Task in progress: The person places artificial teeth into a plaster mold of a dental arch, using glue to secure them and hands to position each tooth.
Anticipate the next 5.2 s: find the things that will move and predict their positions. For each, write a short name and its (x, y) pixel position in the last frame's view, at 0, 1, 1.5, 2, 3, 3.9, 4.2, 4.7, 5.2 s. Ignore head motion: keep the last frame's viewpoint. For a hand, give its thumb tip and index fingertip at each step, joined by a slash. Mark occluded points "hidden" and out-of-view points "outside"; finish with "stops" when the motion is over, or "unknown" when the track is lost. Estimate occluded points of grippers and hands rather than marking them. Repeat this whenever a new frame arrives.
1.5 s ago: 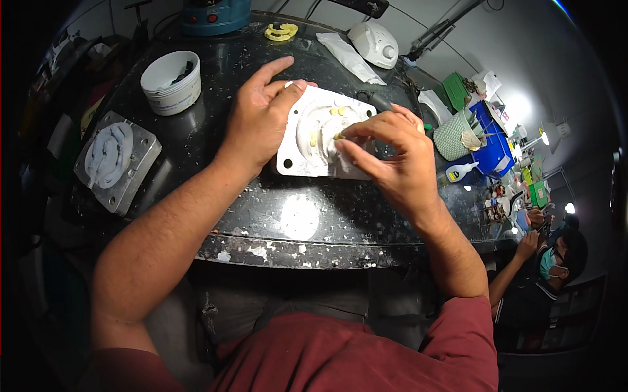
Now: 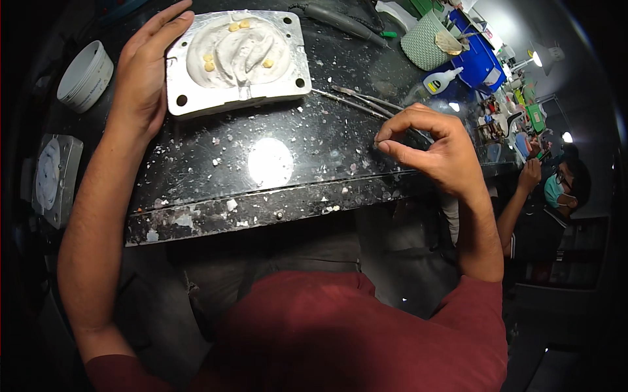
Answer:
metal flask with plaster dental mold: (238, 59) (237, 60) (237, 60) (239, 58) (245, 62) (247, 60) (246, 59) (246, 57) (230, 76)
yellowish artificial tooth: (376, 146) (339, 167) (341, 168) (343, 166) (253, 52) (259, 53) (258, 52) (262, 51) (241, 64)
yellowish artificial tooth: (268, 64) (268, 62) (268, 62) (271, 59) (282, 68) hidden hidden hidden (367, 104)
yellowish artificial tooth: (209, 67) (209, 65) (209, 64) (210, 61) (232, 63) (237, 63) (238, 64) (235, 64) (222, 94)
right hand: (385, 146)/(382, 135) (352, 172)/(355, 164) (356, 172)/(357, 163) (358, 166)/(360, 159) (273, 47)/(257, 34) (287, 53)/(270, 45) (291, 47)/(274, 38) (285, 71)/(290, 57) (378, 105)/(372, 89)

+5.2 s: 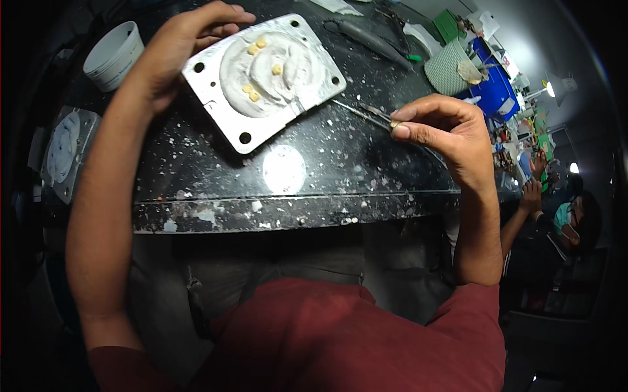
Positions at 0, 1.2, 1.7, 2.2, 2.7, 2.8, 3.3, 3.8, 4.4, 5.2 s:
yellowish artificial tooth: (277, 70) (270, 61) (273, 61) (263, 70) (270, 73) (270, 72) (276, 71) (269, 67) stops
yellowish artificial tooth: (394, 124) (360, 182) (350, 133) (335, 70) (283, 46) (283, 45) (289, 45) (280, 41) (288, 39) hidden
yellowish artificial tooth: (254, 96) (267, 95) (274, 98) (281, 103) (288, 105) (287, 104) (294, 103) (287, 99) hidden hidden
left hand: (227, 9)/(249, 19) (231, 19)/(247, 26) (236, 17)/(261, 33) (211, 15)/(215, 31) (211, 17)/(221, 30) (212, 16)/(222, 30) (214, 16)/(221, 36) (214, 12)/(219, 34) (217, 12)/(227, 33) (212, 13)/(228, 33)
right hand: (405, 127)/(401, 111) (373, 187)/(377, 177) (375, 187)/(379, 179) (350, 75)/(346, 68) (292, 53)/(306, 44) (293, 53)/(309, 44) (293, 38)/(324, 6) (290, 38)/(309, 15) (306, 91)/(286, 69) (292, 108)/(252, 80)

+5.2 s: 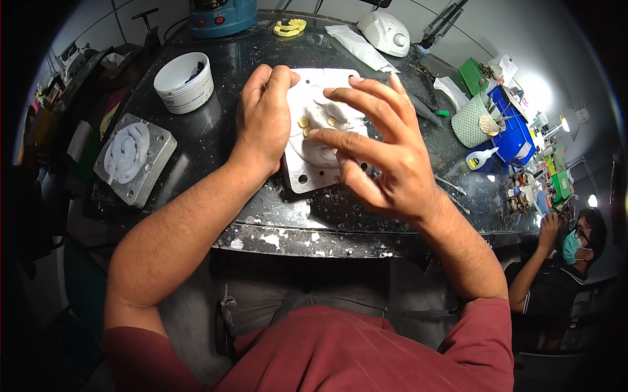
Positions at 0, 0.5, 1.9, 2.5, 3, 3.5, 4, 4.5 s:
metal flask with plaster dental mold: (324, 128) (324, 127) (330, 95) (329, 93) (329, 91) (319, 93) (319, 91) (313, 95)
small white glue bottle: (479, 159) (479, 159) (479, 159) (479, 159) (479, 159) (479, 159) (479, 155) (429, 234)
yellowish artificial tooth: (331, 121) hidden (331, 92) (333, 88) (334, 85) (322, 79) (320, 77) (318, 74)
yellowish artificial tooth: hidden hidden (317, 109) (321, 107) (317, 100) (304, 94) (303, 92) (300, 89)
yellowish artificial tooth: hidden hidden (324, 67) (323, 67) (375, 74) (399, 223) (404, 211) (404, 211)
left hand: (284, 69)/(295, 87) (283, 69)/(294, 87) (288, 53)/(343, 70) (291, 53)/(340, 68) (292, 48)/(339, 67) (286, 55)/(318, 68) (286, 54)/(317, 66) (281, 54)/(309, 64)
right hand: (349, 161)/(321, 136) (349, 137)/(335, 109) (348, 65)/(344, 57) (333, 72)/(333, 59) (394, 72)/(385, 68) (406, 228)/(408, 223) (472, 156)/(478, 152) (431, 246)/(428, 224)

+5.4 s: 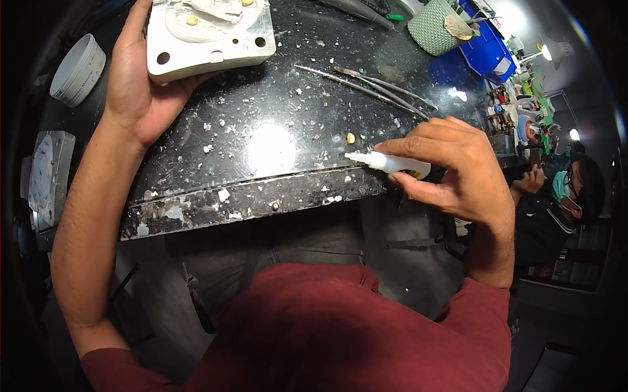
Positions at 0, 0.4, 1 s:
small white glue bottle: (394, 164) (396, 160) (456, 83)
right hand: (402, 177)/(389, 151) (404, 174)/(392, 148) (463, 78)/(479, 72)

